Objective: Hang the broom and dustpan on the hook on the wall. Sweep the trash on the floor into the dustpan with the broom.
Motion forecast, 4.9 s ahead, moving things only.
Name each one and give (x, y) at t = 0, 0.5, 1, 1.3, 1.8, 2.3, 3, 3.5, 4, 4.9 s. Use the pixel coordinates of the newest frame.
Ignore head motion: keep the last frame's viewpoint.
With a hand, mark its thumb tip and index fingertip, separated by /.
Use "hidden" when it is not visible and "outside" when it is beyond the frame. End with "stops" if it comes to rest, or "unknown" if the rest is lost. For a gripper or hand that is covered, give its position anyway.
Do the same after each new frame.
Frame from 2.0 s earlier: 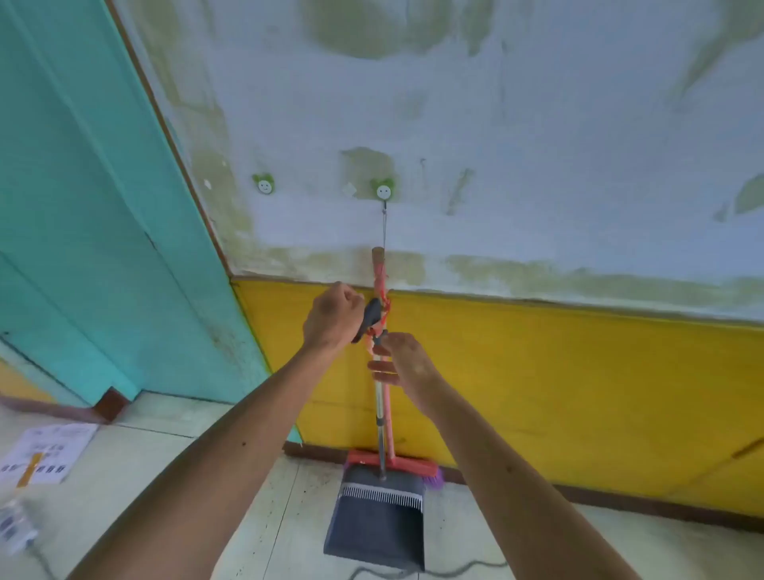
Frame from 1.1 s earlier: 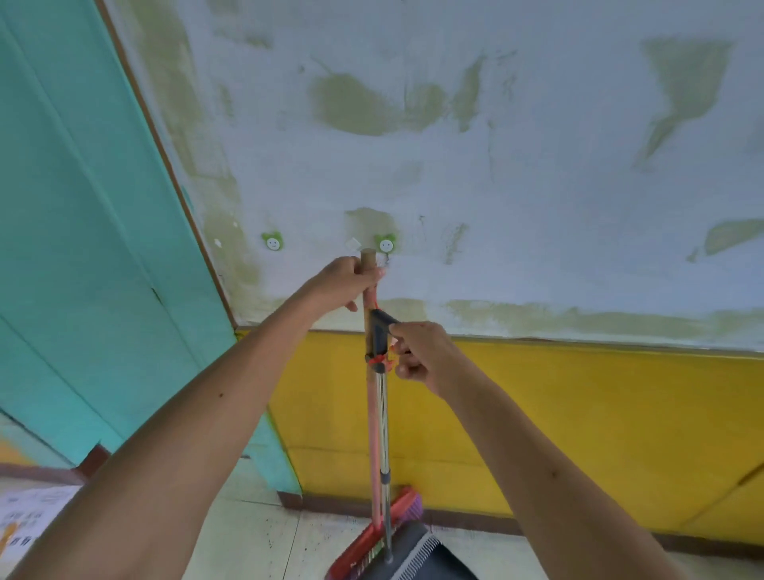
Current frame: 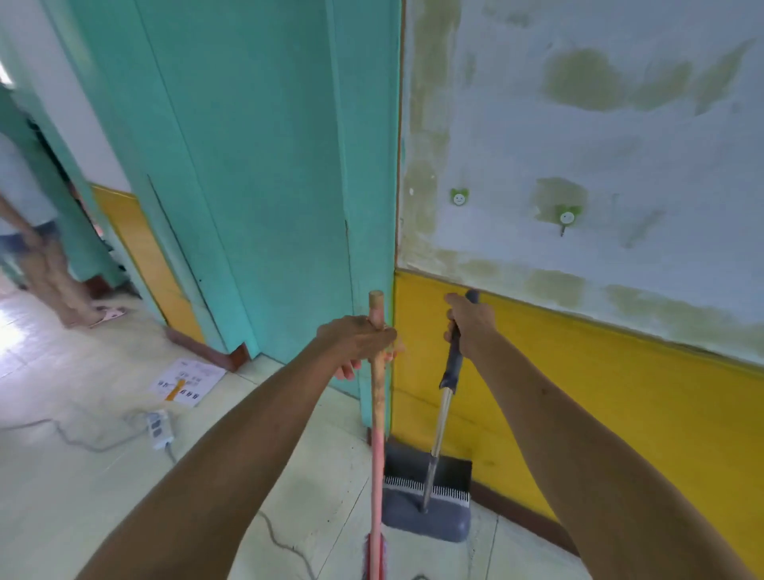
red broom with wooden handle: (377, 460) (257, 523) outside outside outside hidden hidden hidden hidden hidden
gray long-handled dustpan: (427, 493) (332, 523) (301, 579) outside outside hidden hidden hidden hidden hidden
left hand: (392, 329)/(377, 357) (244, 439)/(251, 459) outside outside unknown
right hand: (447, 304)/(450, 314) (299, 354)/(315, 349) (193, 516)/(219, 496) outside unknown

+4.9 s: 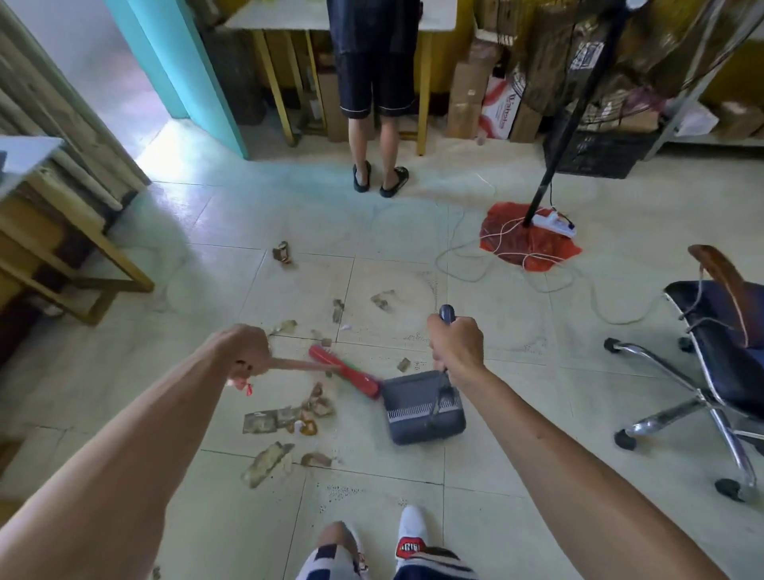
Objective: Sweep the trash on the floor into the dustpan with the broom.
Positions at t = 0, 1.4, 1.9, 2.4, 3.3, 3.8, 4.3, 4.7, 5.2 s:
red broom with wooden handle: (308, 365) hidden (281, 269) (263, 193) (217, 213) (195, 276) (194, 331) (228, 353) (122, 360)
gray long-handled dustpan: (423, 407) (469, 254) (415, 252) (307, 203) (256, 168) (256, 227) (269, 286) (270, 338) (187, 429)
right hand: (434, 321)/(434, 334) (465, 177)/(474, 175) (403, 181)/(410, 180) (306, 146)/(310, 154) (252, 126)/(257, 131) (259, 171)/(263, 180) (279, 215)/(282, 230) (291, 272)/(294, 281) (250, 356)/(241, 373)

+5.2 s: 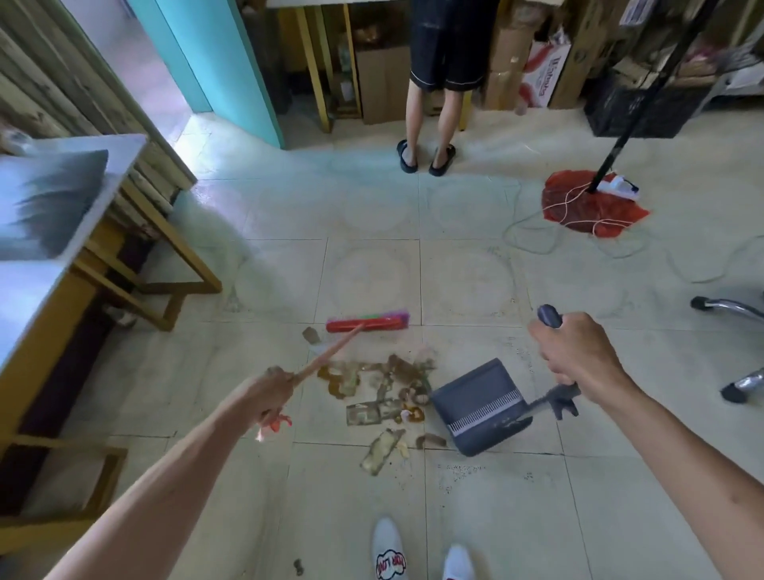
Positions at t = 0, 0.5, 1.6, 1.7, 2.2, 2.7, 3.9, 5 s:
red broom with wooden handle: (332, 350) (322, 386) (351, 448) (377, 449) (422, 527) (508, 501) (449, 419) (407, 424)
gray long-handled dustpan: (481, 408) (481, 427) (513, 428) (532, 435) (595, 476) (697, 490) outside outside
left hand: (290, 384)/(287, 389) (328, 430)/(329, 432) (355, 486)/(347, 472) (380, 491)/(371, 466) (453, 563)/(419, 544) (487, 541)/(508, 528) (415, 442)/(411, 440) (336, 411)/(352, 404)
right hand: (535, 327)/(544, 344) (543, 364)/(559, 385) (494, 355)/(512, 373) (498, 362)/(517, 378) (531, 396)/(552, 413) (601, 391)/(617, 410) (603, 539)/(618, 557) outside

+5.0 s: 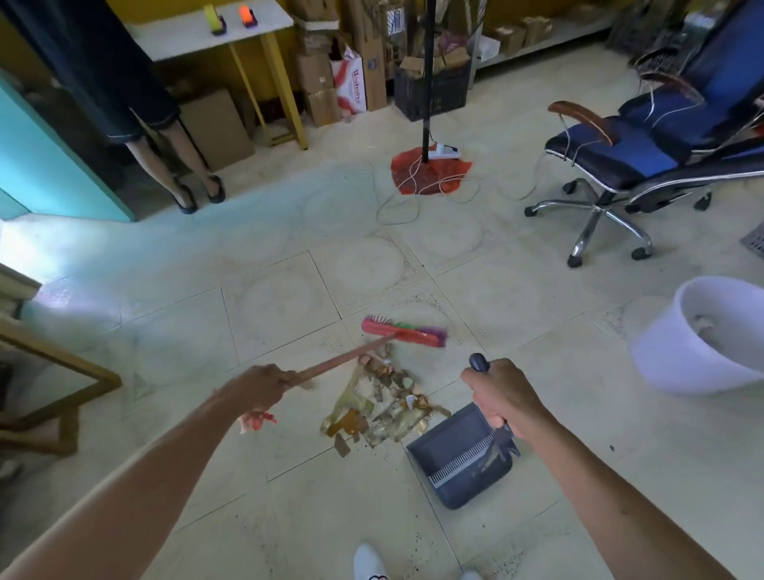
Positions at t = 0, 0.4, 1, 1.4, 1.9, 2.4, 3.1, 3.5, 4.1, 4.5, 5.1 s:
red broom with wooden handle: (340, 359) (288, 393) (346, 396) (383, 385) (436, 504) (360, 517) (453, 512) (424, 520) (428, 446) (423, 504) (432, 451)
gray long-handled dustpan: (462, 456) (435, 438) (507, 472) (490, 457) (511, 496) (511, 498) (500, 484) (507, 476) (503, 474) (512, 484) (521, 484)
left hand: (274, 375)/(288, 368) (299, 424)/(301, 428) (329, 444)/(337, 461) (382, 432)/(373, 433) outside/(405, 579) outside (476, 575)/(485, 575) outside/(398, 572) (420, 506)/(414, 497) (389, 542)/(396, 536) (401, 498)/(399, 490)
right hand: (471, 381)/(481, 387) (476, 395)/(492, 405) (500, 408)/(513, 422) (506, 393)/(527, 405) (486, 397)/(497, 407) (488, 414)/(500, 418) (469, 415)/(484, 413) (474, 404)/(485, 403) (490, 394)/(502, 404) (476, 395)/(483, 407) (517, 399)/(528, 410)

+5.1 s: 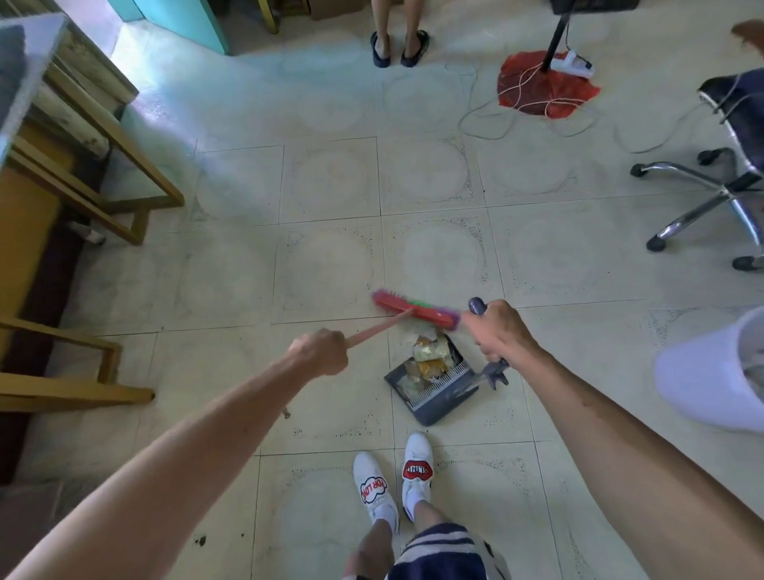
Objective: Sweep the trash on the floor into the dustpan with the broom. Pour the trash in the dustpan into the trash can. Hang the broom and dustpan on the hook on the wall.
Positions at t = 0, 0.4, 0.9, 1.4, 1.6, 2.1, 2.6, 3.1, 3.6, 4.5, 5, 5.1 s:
red broom with wooden handle: (376, 330) (381, 374) (397, 290) (464, 278) (500, 266) (725, 230) outside outside outside outside outside outside
gray long-handled dustpan: (433, 383) (445, 392) (451, 384) (484, 336) (528, 338) outside outside outside outside outside outside outside
pile of trash scraps: (427, 361) (427, 361) (456, 374) (490, 317) (538, 317) outside outside outside outside stops
left hand: (331, 351)/(335, 347) (325, 384)/(334, 380) (361, 316)/(356, 327) (433, 287)/(425, 294) (458, 270)/(445, 281) (647, 225)/(633, 234) outside outside outside outside outside outside
right hand: (469, 317)/(472, 328) (476, 318)/(480, 330) (503, 305)/(508, 319) (588, 273)/(583, 300) (679, 303)/(677, 337) outside outside outside outside outside outside outside

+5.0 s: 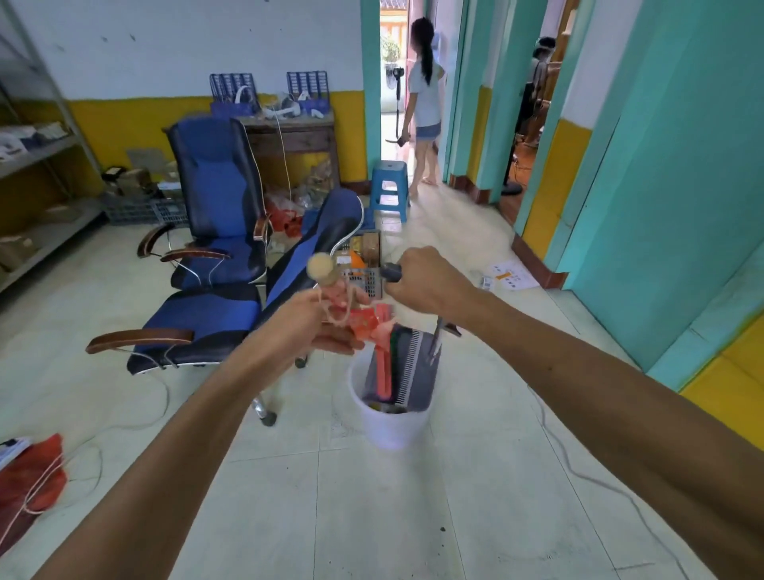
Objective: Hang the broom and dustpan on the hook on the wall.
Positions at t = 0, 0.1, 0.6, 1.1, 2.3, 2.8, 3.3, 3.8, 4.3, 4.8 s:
red broom with wooden handle: (372, 325) (381, 302) (408, 269) (525, 259) outside outside outside outside outside outside
gray long-handled dustpan: (406, 370) (416, 374) (496, 476) (586, 455) outside (743, 314) outside outside outside outside
left hand: (351, 307)/(369, 309) (362, 274)/(378, 276) (425, 133)/(422, 144) (537, 125)/(542, 132) outside outside outside outside outside outside
right hand: (389, 283)/(410, 288) (419, 244)/(441, 253) (587, 175)/(565, 182) (716, 200)/(694, 207) outside outside outside outside outside outside

